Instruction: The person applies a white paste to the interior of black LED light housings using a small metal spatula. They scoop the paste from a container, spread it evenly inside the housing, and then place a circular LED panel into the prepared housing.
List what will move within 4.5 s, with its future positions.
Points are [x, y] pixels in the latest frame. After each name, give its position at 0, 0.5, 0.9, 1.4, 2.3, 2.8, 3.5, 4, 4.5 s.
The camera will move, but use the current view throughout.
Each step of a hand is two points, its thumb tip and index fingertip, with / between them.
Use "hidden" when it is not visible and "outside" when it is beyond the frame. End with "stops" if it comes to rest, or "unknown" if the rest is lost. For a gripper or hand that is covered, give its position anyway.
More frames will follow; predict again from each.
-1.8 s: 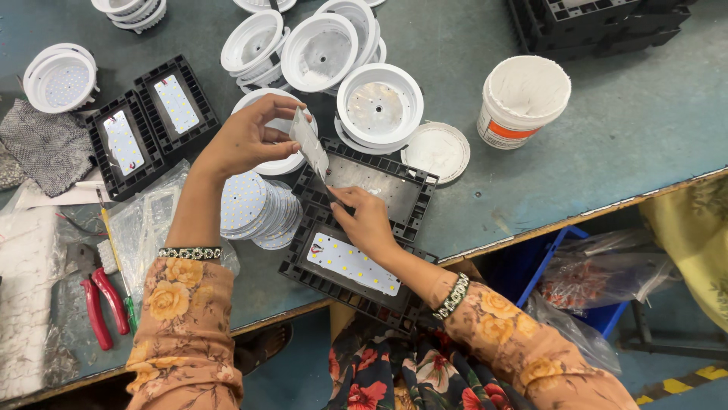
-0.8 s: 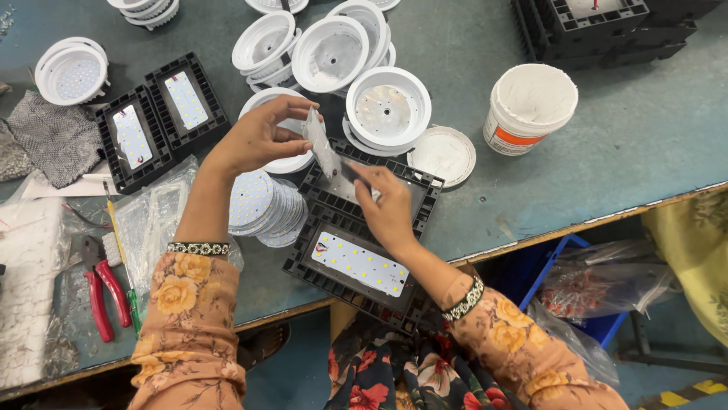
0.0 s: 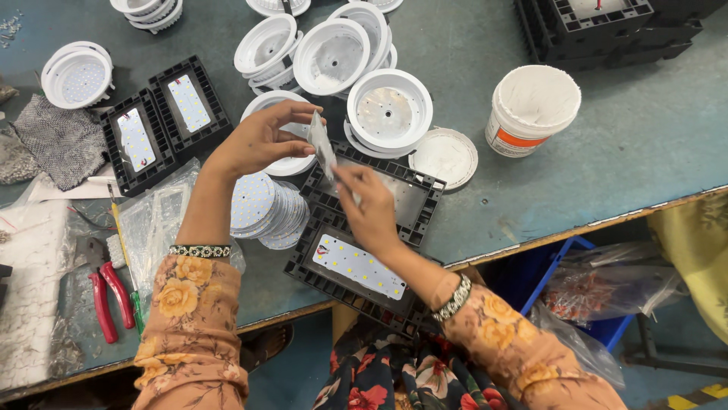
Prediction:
small metal spatula: [334, 173] [338, 161] [375, 183] [340, 179] [354, 173] [473, 164] [528, 98] [526, 117] [585, 67]
right hand: [342, 186]/[334, 164] [343, 175]/[336, 151] [386, 193]/[381, 178] [346, 193]/[341, 174] [361, 184]/[355, 165] [489, 188]/[485, 169] [541, 97]/[530, 95] [535, 118]/[522, 117] [603, 64]/[594, 54]

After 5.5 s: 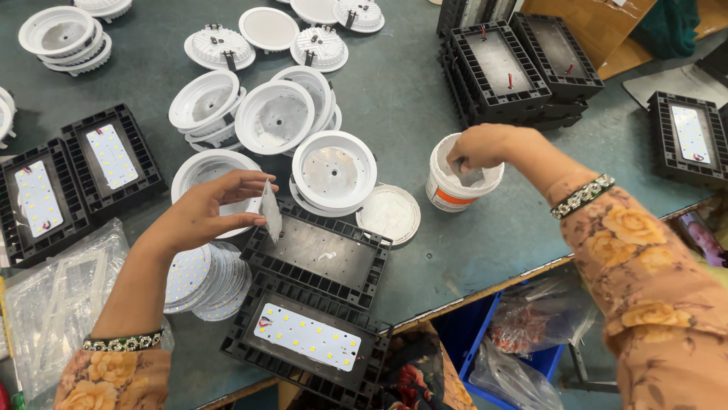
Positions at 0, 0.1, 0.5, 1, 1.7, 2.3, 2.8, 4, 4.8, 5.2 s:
small metal spatula: [468, 173] [472, 169] [485, 140] [522, 144] [374, 218] [304, 236] [309, 254] [310, 251] [299, 246] [300, 247]
left hand: [261, 223]/[270, 179] [261, 224]/[270, 179] [262, 222]/[271, 178] [262, 222]/[269, 178] [272, 220]/[278, 176] [272, 226]/[282, 180] stops
right hand: [468, 172]/[458, 173] [469, 167]/[462, 167] [498, 131]/[490, 125] [538, 148]/[538, 140] [391, 216]/[381, 208] [308, 241]/[310, 234] [319, 258]/[315, 251] [316, 247]/[308, 249] [316, 238]/[302, 242] [318, 240]/[302, 244]

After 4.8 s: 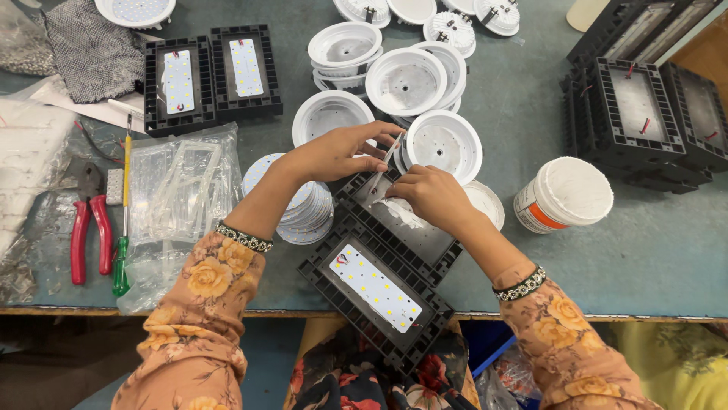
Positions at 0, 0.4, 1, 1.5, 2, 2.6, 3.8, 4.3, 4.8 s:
small metal spatula: [386, 198] [385, 199] [399, 208] [382, 199] [401, 211] [427, 224] [398, 203] [381, 200] [408, 226]
right hand: [403, 197]/[390, 196] [404, 199]/[388, 197] [415, 205]/[399, 203] [407, 200]/[387, 200] [424, 217]/[406, 214] [449, 235]/[428, 230] [417, 211]/[403, 203] [403, 204]/[387, 202] [435, 233]/[414, 228]

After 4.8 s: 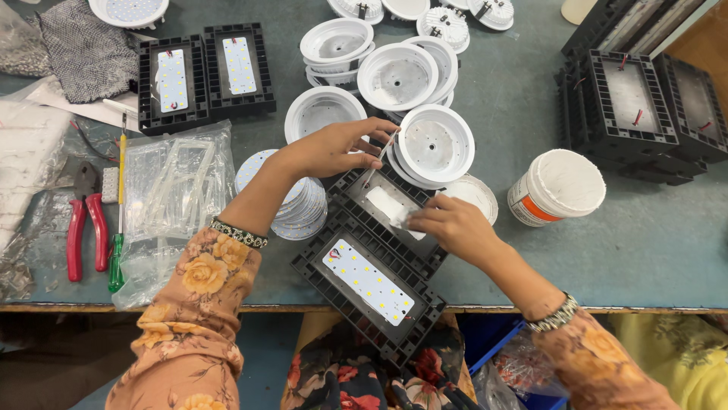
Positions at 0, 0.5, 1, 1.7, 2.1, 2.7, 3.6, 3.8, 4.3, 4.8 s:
small metal spatula: [405, 221] [403, 202] [371, 220] [385, 204] [378, 201] [399, 217] [375, 196] [389, 205] [423, 232] [421, 236]
right hand: [432, 228]/[410, 224] [406, 210]/[403, 199] [383, 234]/[376, 219] [390, 212]/[387, 205] [395, 198]/[387, 197] [422, 229]/[405, 223] [397, 208]/[381, 202] [407, 217]/[390, 209] [447, 239]/[426, 233] [446, 251]/[426, 242]

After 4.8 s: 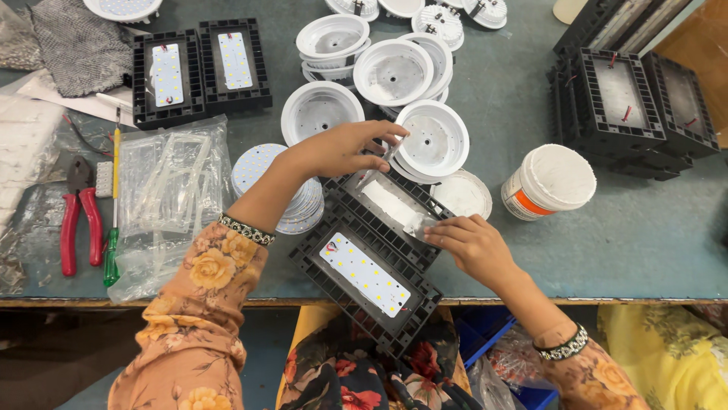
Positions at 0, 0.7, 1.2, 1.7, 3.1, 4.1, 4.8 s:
small metal spatula: [422, 229] [515, 231] [509, 240] [509, 240] [530, 249] [532, 254] [519, 261]
rectangular white LED panel: [381, 155] [400, 201] [400, 202] stops
left hand: [386, 172]/[406, 132] [405, 235]/[430, 209] [406, 232]/[426, 211] [407, 237]/[430, 209] [373, 195]/[388, 183] [371, 193]/[386, 183] [314, 234]/[310, 219]
right hand: [447, 244]/[427, 235] [525, 244]/[529, 231] [521, 252]/[523, 240] [524, 255]/[527, 243] [539, 258]/[542, 248] [539, 264]/[542, 254] [529, 270]/[531, 261]

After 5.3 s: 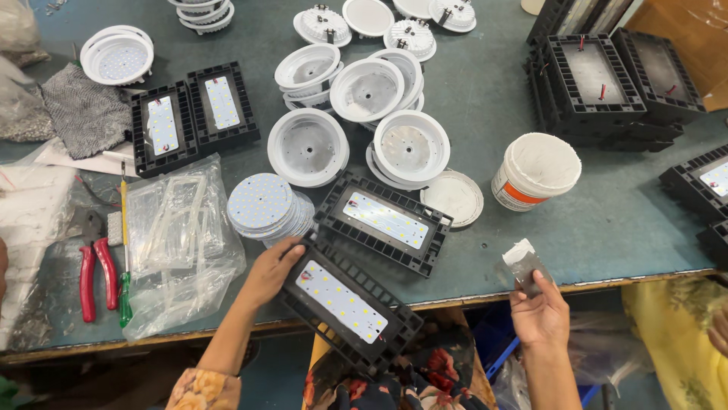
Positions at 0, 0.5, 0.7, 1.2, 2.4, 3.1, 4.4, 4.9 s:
small metal spatula: [527, 266] [516, 238] [494, 214] [466, 222] hidden [467, 202] stops
black twin LED housing: [364, 261] [355, 261] [356, 258] [359, 262] [474, 271] [710, 293] outside outside
black twin LED housing: [705, 199] [705, 199] [705, 199] [705, 199] [705, 199] [705, 199] outside [707, 204]
left hand: [300, 249]/[302, 241] [284, 245]/[296, 246] [284, 245]/[297, 248] [289, 247]/[302, 254] [375, 222]/[385, 226] [640, 211]/[617, 217] [672, 119]/[629, 134] [640, 188]/[626, 195]
right hand: [538, 273]/[538, 263] [532, 245]/[533, 237] [508, 229]/[509, 215] [467, 244]/[473, 227] [594, 290]/[563, 284] outside [709, 223]/[703, 237] [708, 254]/[692, 255]

